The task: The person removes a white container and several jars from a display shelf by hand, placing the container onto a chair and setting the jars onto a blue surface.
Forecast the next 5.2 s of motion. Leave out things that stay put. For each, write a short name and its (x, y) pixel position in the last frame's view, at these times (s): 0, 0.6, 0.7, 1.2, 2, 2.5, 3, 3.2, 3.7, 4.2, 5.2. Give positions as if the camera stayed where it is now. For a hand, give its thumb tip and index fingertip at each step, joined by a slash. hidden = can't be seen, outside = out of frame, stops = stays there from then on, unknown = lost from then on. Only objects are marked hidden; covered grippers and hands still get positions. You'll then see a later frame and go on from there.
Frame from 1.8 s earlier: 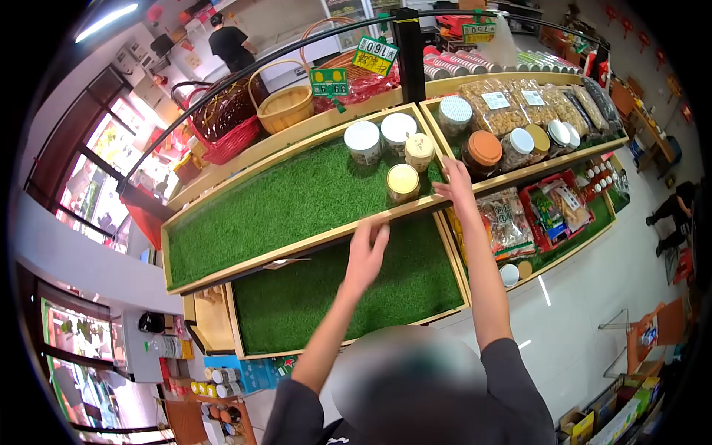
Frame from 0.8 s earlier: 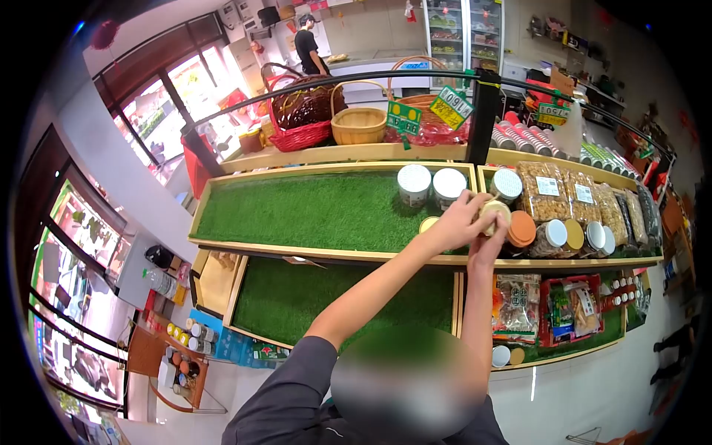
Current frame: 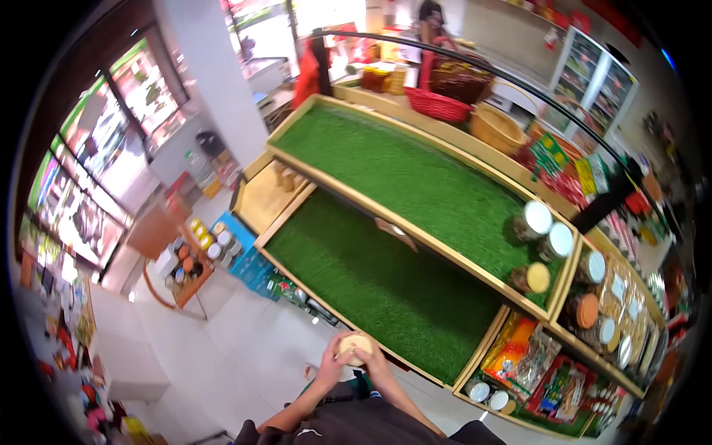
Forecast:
jar with cream patterned lid: (355, 348) (241, 358) (229, 356) (201, 314) (199, 260) (164, 249) (183, 207) (201, 203) (222, 215) (220, 217) (218, 226)
left hand: (353, 354)/(353, 335) (232, 361)/(235, 350) (222, 360)/(225, 349) (195, 316)/(198, 310) (193, 261)/(200, 259) (159, 250)/(165, 246) (177, 208)/(181, 207) (195, 200)/(200, 200) (220, 206)/(222, 211) (222, 207)/(222, 212) (220, 215)/(220, 221)
right hand: (358, 350)/(357, 337) (240, 360)/(244, 349) (227, 358)/(231, 348) (198, 310)/(204, 310) (195, 255)/(204, 258) (159, 245)/(170, 245) (181, 207)/(191, 205) (197, 204)/(209, 200) (218, 210)/(226, 215) (220, 214)/(225, 217) (215, 220)/(219, 219)

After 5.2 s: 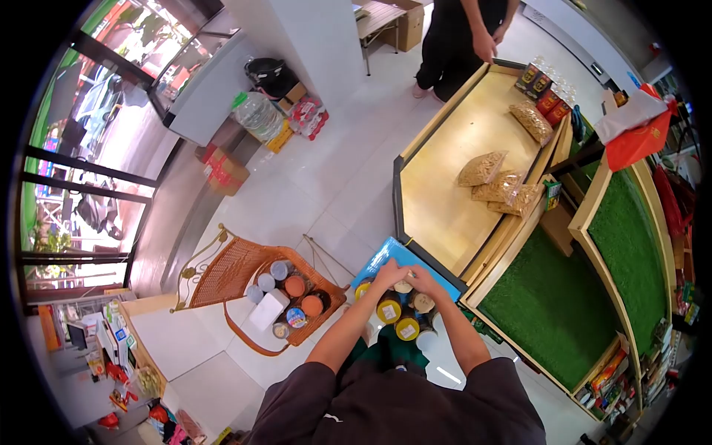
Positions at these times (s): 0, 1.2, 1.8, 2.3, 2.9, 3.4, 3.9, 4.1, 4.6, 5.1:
jar with plain gold lid: hidden hidden hidden hidden (648, 365) (648, 365) (648, 365) (648, 365) (649, 364) (639, 386)
left hand: (408, 267)/(397, 268) (404, 269)/(399, 262) (307, 344)/(310, 345) (316, 356)/(315, 356) (465, 387)/(463, 379) (492, 372)/(487, 371) (562, 382)/(559, 378) (601, 399)/(602, 393) (647, 371)/(648, 360) (636, 391)/(639, 381)
right hand: (400, 276)/(398, 268) (398, 285)/(406, 271) (453, 360)/(461, 358) (431, 403)/(429, 404) (441, 443)/(435, 438) (443, 440)/(438, 437) (555, 423)/(552, 418) (597, 406)/(595, 401) (647, 369)/(646, 361) (636, 395)/(638, 391)

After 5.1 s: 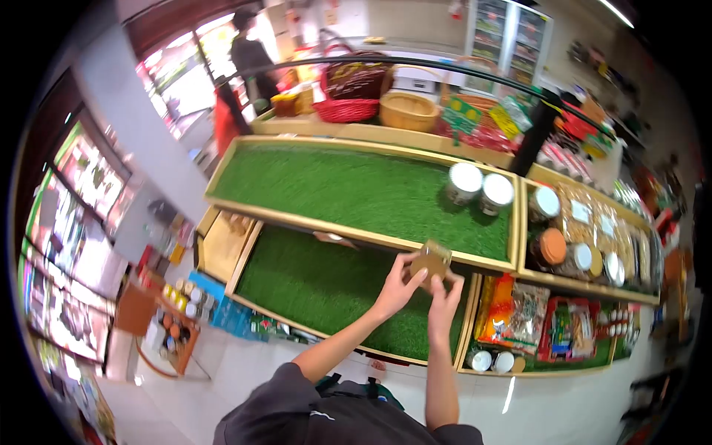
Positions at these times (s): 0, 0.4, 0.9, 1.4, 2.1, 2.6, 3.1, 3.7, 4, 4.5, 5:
jar with plain gold lid: (431, 264) (283, 352) (229, 377) (201, 381) (173, 312) (181, 285) (161, 257) (184, 280) (180, 283) (182, 286) (175, 281)
left hand: (424, 272)/(419, 257) (280, 357)/(278, 355) (222, 382)/(228, 384) (195, 388)/(199, 388) (170, 319)/(170, 318) (178, 290)/(179, 288) (157, 258)/(160, 255) (180, 277)/(183, 279) (180, 277)/(184, 278) (180, 280)/(184, 281) (167, 269)/(171, 271)
right hand: (437, 278)/(445, 272) (288, 353)/(297, 350) (229, 374)/(239, 370) (198, 385)/(207, 371) (168, 311)/(173, 304) (175, 283)/(184, 277) (160, 257)/(168, 253) (180, 278)/(190, 274) (175, 277)/(186, 279) (181, 279)/(188, 281) (184, 274)/(188, 273)

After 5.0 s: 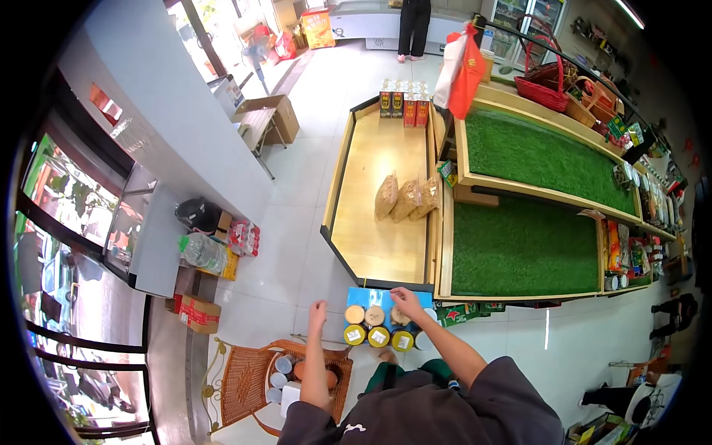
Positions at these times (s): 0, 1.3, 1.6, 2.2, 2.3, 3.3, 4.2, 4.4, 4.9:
clear jar with white lid: (622, 172) (622, 172) (622, 172) (622, 172) (622, 172) (616, 178) (633, 217) (600, 277) (570, 351)
left hand: (325, 301)/(324, 302) (495, 331)/(488, 332) (485, 325)/(480, 331) (601, 269)/(597, 266) (609, 260)/(607, 257) (636, 201)/(631, 192) (634, 221)/(624, 207) (597, 284)/(585, 280) (570, 357)/(557, 355)
right hand: (390, 297)/(390, 293) (485, 432)/(479, 433) (542, 394)/(537, 396) (632, 256)/(627, 254) (638, 242)/(633, 239) (624, 181)/(616, 185) (645, 211)/(631, 201) (613, 267)/(601, 262) (575, 348)/(562, 341)

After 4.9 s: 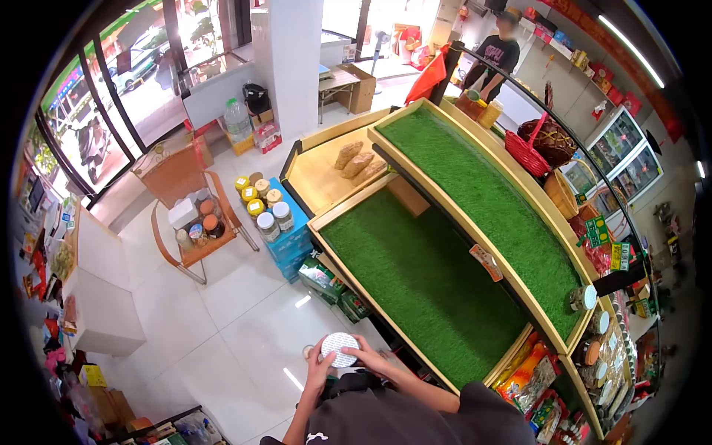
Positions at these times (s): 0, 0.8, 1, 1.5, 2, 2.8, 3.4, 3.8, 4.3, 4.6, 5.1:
clear jar with white lid: (339, 349) (263, 291) (263, 265) (266, 241) (222, 230) (247, 201) (307, 189) (300, 211) stops
left hand: (333, 354)/(325, 339) (255, 291)/(256, 283) (255, 265)/(256, 260) (257, 236)/(261, 233) (214, 226)/(220, 223) (240, 196)/(248, 191) (308, 182)/(311, 185) (304, 204)/(306, 204) (302, 201)/(306, 201) (293, 175)/(297, 177) (194, 217)/(195, 220)
right hand: (344, 349)/(347, 339) (264, 284)/(275, 281) (264, 259)/(275, 259) (267, 235)/(277, 238) (221, 228)/(234, 232) (251, 200)/(260, 204) (309, 184)/(320, 193) (303, 209)/(313, 215) (302, 209)/(312, 218) (303, 222)/(309, 230) (276, 279)/(280, 285)

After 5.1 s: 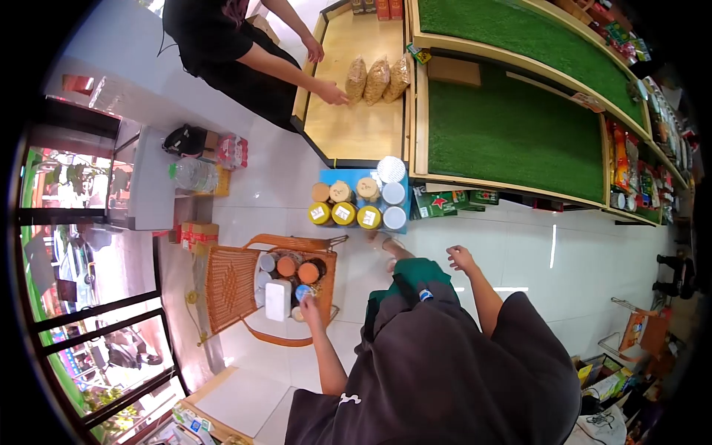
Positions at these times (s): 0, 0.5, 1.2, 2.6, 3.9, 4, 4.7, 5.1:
clear jar with white lid: (637, 91) (637, 91) (637, 91) (637, 91) (656, 121) (655, 133) (567, 301) (518, 266)
left hand: (307, 295)/(307, 294) (361, 318)/(360, 318) (509, 266)/(505, 260) (652, 156)/(650, 153) (661, 122)/(647, 107) (661, 138)/(647, 119) (573, 314)/(555, 314) (521, 284)/(498, 285)
right hand: (447, 250)/(448, 250) (493, 293)/(492, 293) (547, 337)/(541, 336) (653, 132)/(648, 128) (661, 125)/(654, 116) (659, 137)/(651, 125) (573, 291)/(556, 283) (523, 257)/(508, 254)

